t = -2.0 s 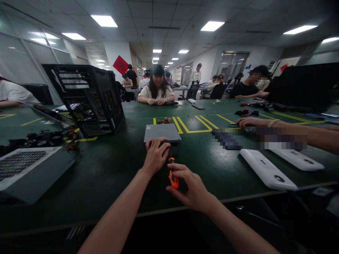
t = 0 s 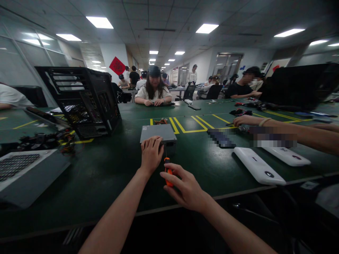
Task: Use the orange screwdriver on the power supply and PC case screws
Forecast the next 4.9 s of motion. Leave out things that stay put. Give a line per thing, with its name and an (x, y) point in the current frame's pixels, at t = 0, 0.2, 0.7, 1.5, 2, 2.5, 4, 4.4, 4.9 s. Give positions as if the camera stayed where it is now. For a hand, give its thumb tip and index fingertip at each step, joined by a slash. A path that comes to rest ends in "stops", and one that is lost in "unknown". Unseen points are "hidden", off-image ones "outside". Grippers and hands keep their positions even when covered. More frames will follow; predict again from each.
orange and black screwdriver: (168, 171) (168, 173) (168, 173) (169, 173) (170, 174) (177, 169) (166, 169) (167, 170) (164, 171)
right hand: (168, 189)/(163, 175) (164, 194)/(165, 176) (165, 191)/(166, 175) (166, 192)/(167, 178) (165, 191)/(168, 178) (175, 176)/(173, 172) (166, 185)/(161, 171) (163, 186)/(164, 173) (164, 189)/(159, 174)

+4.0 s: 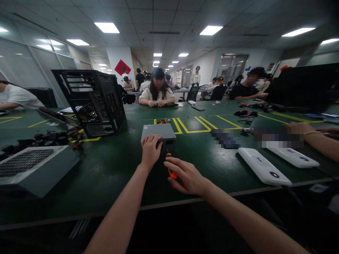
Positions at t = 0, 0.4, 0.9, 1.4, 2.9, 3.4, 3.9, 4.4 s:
right hand: (171, 180)/(166, 167) (168, 181)/(168, 169) (169, 184)/(164, 170) (167, 186)/(163, 169) (166, 187)/(161, 172) (167, 187)/(161, 173) (175, 171)/(170, 165) (173, 162)/(176, 162)

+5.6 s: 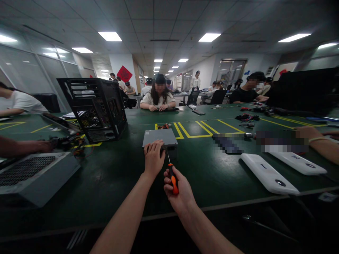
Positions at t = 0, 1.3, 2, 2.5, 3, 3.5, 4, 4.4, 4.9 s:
left hand: (163, 150)/(166, 144) (166, 155)/(168, 158) (170, 153)/(169, 158) stops
right hand: (172, 167)/(170, 170) (174, 168)/(171, 169) (169, 183)/(171, 168) (170, 187)/(163, 178) (173, 191)/(164, 179) (171, 191)/(166, 178) (173, 189)/(169, 175) stops

